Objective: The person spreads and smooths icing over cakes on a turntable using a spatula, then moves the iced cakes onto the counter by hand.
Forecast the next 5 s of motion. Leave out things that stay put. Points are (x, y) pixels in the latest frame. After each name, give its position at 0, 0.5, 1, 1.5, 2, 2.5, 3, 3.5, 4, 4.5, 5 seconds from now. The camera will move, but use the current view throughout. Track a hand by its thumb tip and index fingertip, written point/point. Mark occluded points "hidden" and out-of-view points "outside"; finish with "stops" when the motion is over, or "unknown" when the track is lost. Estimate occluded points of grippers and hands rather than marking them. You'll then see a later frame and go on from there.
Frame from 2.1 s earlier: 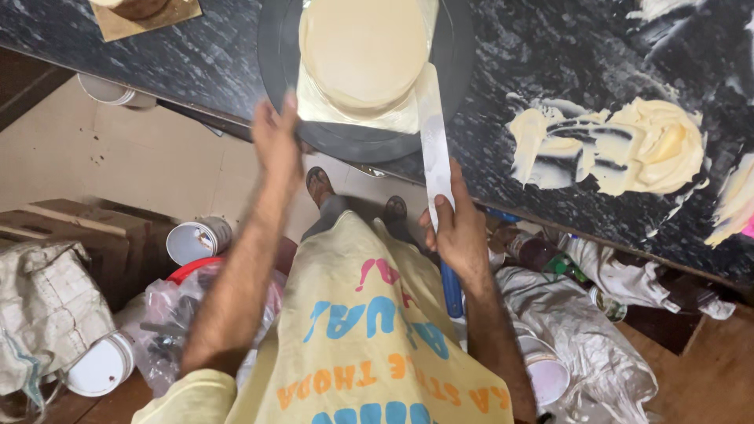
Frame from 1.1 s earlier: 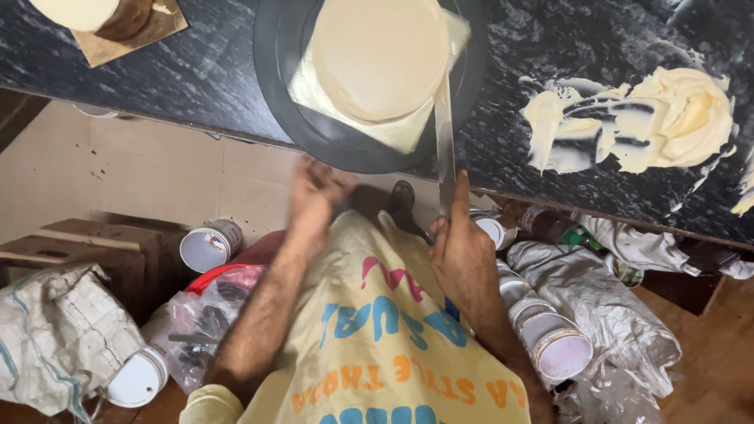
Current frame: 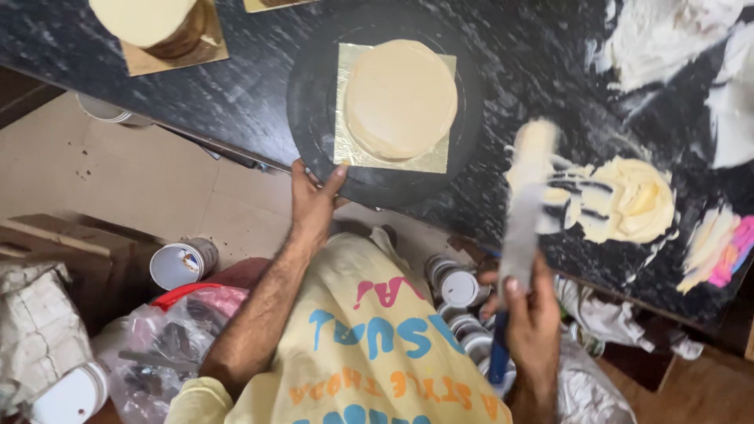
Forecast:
blue-handled icing spatula: (518, 241) (425, 121) (390, 118) (247, 87) (263, 67) (452, 185) (557, 258) (517, 250) (463, 247) (509, 264) (513, 263)
dark round cake turntable: (385, 108) (335, 107) (338, 110) (348, 132) (348, 132) (348, 132) (348, 132) (348, 132) (336, 124) (340, 133) (345, 139)
cream-iced round cake on gold board: (398, 101) (311, 99) (42, 117) outside outside outside hidden hidden hidden hidden hidden
cream-iced round cake on gold board: (157, 21) (157, 21) (157, 21) (157, 21) (192, 36) (62, 23) (301, 99) (331, 112) (320, 119) (338, 128) (342, 132)
left hand: (340, 165)/(318, 152) (283, 133)/(267, 126) (93, 176)/(102, 163) (18, 93)/(30, 86) (181, 105)/(160, 84) (79, 126)/(63, 98) (252, 156)/(245, 113) (280, 175)/(267, 141) (267, 172)/(229, 148) (286, 179)/(248, 157) (284, 170)/(252, 143)
right hand: (496, 277)/(516, 238) (397, 154)/(424, 119) (361, 160)/(374, 135) (226, 123)/(239, 104) (242, 98)/(255, 83) (424, 231)/(428, 212) (551, 283)/(559, 266) (508, 291)/(517, 280) (462, 287)/(470, 263) (491, 299)/(503, 279) (515, 300)/(517, 276)

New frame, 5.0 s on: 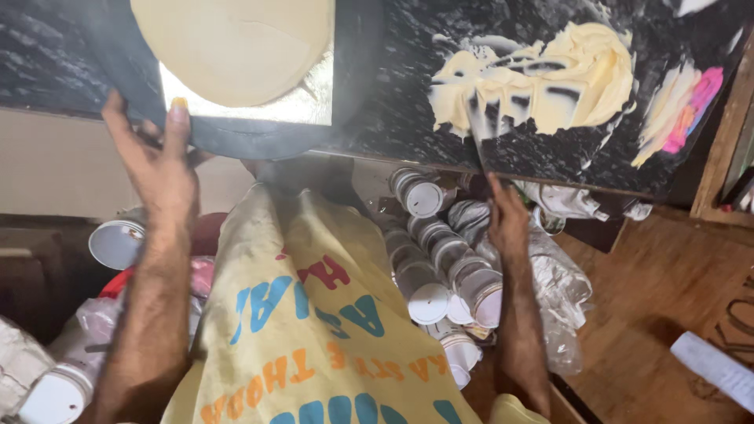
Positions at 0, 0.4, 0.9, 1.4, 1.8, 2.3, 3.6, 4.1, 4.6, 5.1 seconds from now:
blue-handled icing spatula: (483, 159) (488, 164) outside outside (263, 72) (549, 146) (494, 180) (330, 19) outside (326, 126)
dark round cake turntable: (236, 41) (209, 34) (284, 4) (313, 2) (286, 11) (285, 45) (259, 51) (323, 29) (351, 15) (308, 33)
cream-iced round cake on gold board: (238, 35) (189, 22) (234, 14) (263, 20) (242, 6) (288, 20) (258, 40) (289, 50) (316, 40) (271, 51)
left hand: (179, 108)/(120, 79) (119, 100)/(122, 82) (262, 98)/(235, 78) (271, 89)/(240, 73) (215, 12)/outside (237, 25)/outside (278, 133)/(241, 109) (302, 129)/(280, 104) (313, 116)/(292, 97) (263, 65)/(210, 32)
right hand: (490, 197)/(489, 172) (497, 212)/(493, 183) (324, 7)/outside outside (275, 73)/(250, 60) (543, 184)/(553, 156) (500, 200)/(496, 176) (390, 26)/outside outside (337, 149)/(323, 116)

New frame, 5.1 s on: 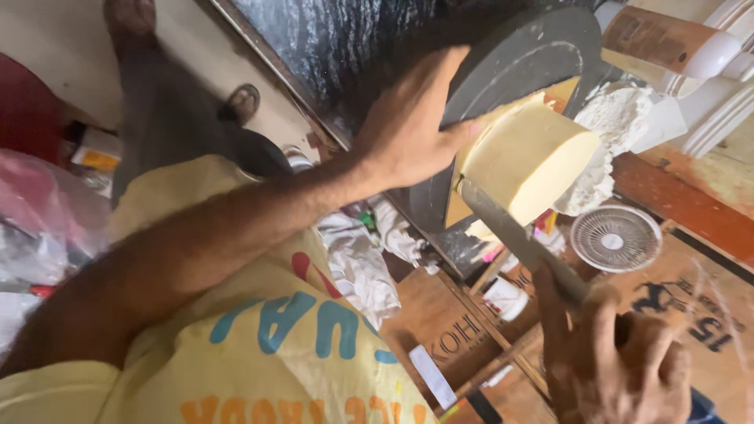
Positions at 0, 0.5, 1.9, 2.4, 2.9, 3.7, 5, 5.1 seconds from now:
blue-handled icing spatula: (554, 269) (516, 265) (411, 225) (426, 224) (449, 243) (543, 310) (575, 271) (571, 298)
dark round cake turntable: (507, 124) (501, 173) (517, 152) (505, 169) (543, 185) (511, 162) (537, 171) (536, 180)
cream-iced round cake on gold board: (530, 159) (536, 191) (536, 173) (527, 188) (566, 205) (530, 184) (551, 198) (553, 205)
left hand: (474, 124)/(458, 46) (435, 192)/(519, 101) (400, 232)/(402, 202) (418, 167)/(413, 147) (451, 198)/(442, 158) (464, 216)/(447, 202) (503, 184)/(495, 139) (513, 180)/(513, 132)
right hand: (575, 306)/(555, 259) (478, 301)/(503, 284) (410, 244)/(419, 226) (392, 243)/(424, 229) (429, 269)/(440, 256) (534, 334)/(541, 309) (605, 282)/(595, 249) (600, 307)/(595, 274)

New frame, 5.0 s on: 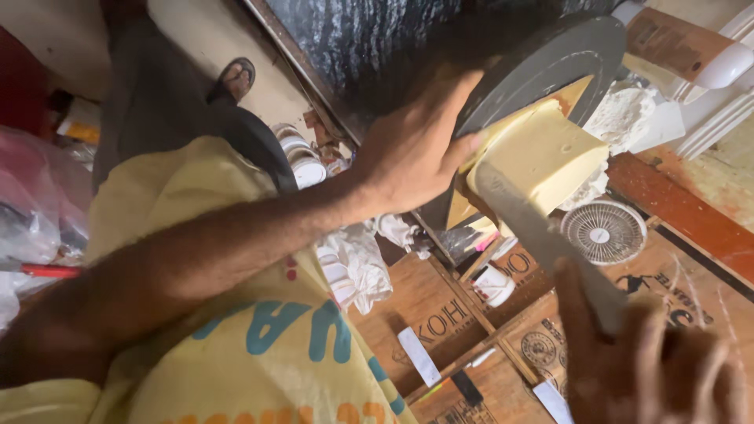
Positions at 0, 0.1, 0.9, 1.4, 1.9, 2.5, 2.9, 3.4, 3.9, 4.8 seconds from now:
blue-handled icing spatula: (565, 259) (558, 294) (450, 219) (476, 209) (455, 227) (432, 229) (425, 245) (601, 326) (625, 228) (560, 328)
dark round cake turntable: (524, 127) (521, 137) (530, 147) (528, 151) (528, 151) (528, 151) (510, 170) (529, 156) (534, 147) (533, 180)
cream-iced round cake on gold board: (540, 163) (542, 171) (551, 171) (547, 178) (547, 178) (547, 178) (523, 177) (539, 183) (557, 181) (554, 202)
left hand: (475, 140)/(466, 74) (489, 131)/(490, 58) (420, 142)/(428, 96) (421, 148)/(428, 93) (426, 159)/(430, 105) (436, 169)/(443, 118) (439, 154)/(450, 112) (455, 235)/(449, 198) (466, 218)/(460, 179) (491, 186)/(524, 156)
right hand: (604, 275)/(594, 230) (596, 307)/(591, 265) (439, 235)/(448, 225) (469, 224)/(477, 215) (438, 244)/(455, 234) (424, 252)/(441, 238) (423, 256)/(431, 242) (608, 357)/(614, 332) (679, 292)/(669, 255) (576, 369)/(568, 342)

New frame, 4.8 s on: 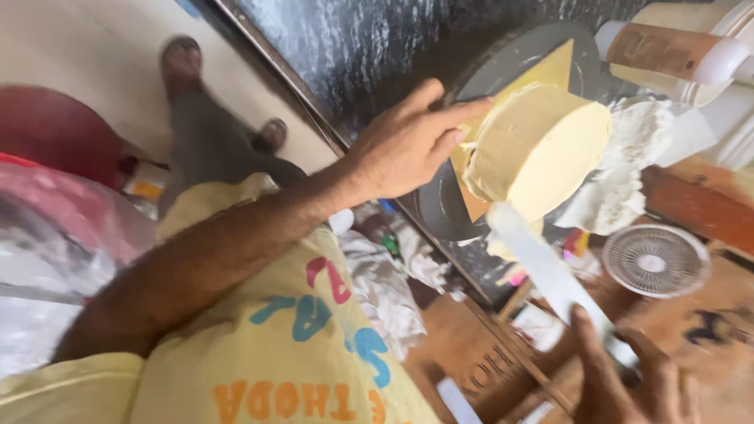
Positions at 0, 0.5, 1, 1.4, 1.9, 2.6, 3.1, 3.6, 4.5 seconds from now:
blue-handled icing spatula: (571, 300) (487, 248) (455, 226) (459, 263) (611, 219) (592, 133) (550, 235) (508, 251) (463, 267)
dark round cake turntable: (509, 130) (478, 126) (481, 125) (473, 140) (495, 133) (494, 126) (495, 148) (490, 151) (481, 157)
cream-iced round cake on gold board: (537, 151) (490, 133) (487, 130) (488, 143) (520, 162) (522, 152) (527, 162) (515, 161) (496, 159)
left hand: (456, 135)/(484, 96) (394, 113)/(406, 73) (396, 136)/(368, 77) (421, 213)/(405, 169) (444, 211)/(432, 176) (436, 200)/(421, 170) (469, 146)/(460, 88) unknown
right hand: (599, 350)/(581, 313) (474, 255)/(487, 246) (453, 246)/(466, 235) (464, 270)/(473, 254) (651, 290)/(642, 252) (654, 178)/(618, 145) (574, 266)/(553, 227) (578, 359)/(598, 335) (465, 281)/(477, 252)

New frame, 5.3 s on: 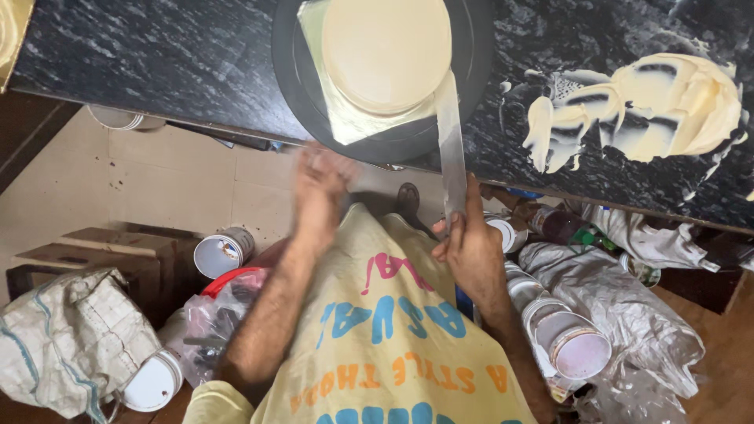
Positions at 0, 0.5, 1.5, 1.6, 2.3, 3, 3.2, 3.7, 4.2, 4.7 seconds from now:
blue-handled icing spatula: (454, 188) (447, 172) (545, 135) (548, 111) outside (396, 54) (407, 64) (436, 87) (442, 90) (445, 92)
dark round cake turntable: (383, 57) (394, 70) (390, 50) (391, 49) (386, 39) (347, 57) (355, 73) (377, 98) (380, 96) (381, 92)
cream-iced round cake on gold board: (384, 49) (393, 51) (393, 27) (395, 25) (386, 16) (189, 59) (92, 27) outside stops
left hand: (336, 182)/(310, 141) (335, 161)/(315, 140) (352, 123)/(327, 107) (355, 118)/(323, 100) (381, 111)/(297, 97) (191, 142)/(198, 127) (123, 116)/(133, 104) (93, 59)/(72, 50) outside outside
right hand: (455, 215)/(469, 176) (440, 224)/(465, 172) (520, 167)/(547, 124) (509, 145)/(551, 96) (477, 47)/outside (370, 110)/(397, 49) (376, 115)/(402, 68) (395, 127)/(426, 93) (398, 131)/(431, 97) (400, 131)/(434, 102)

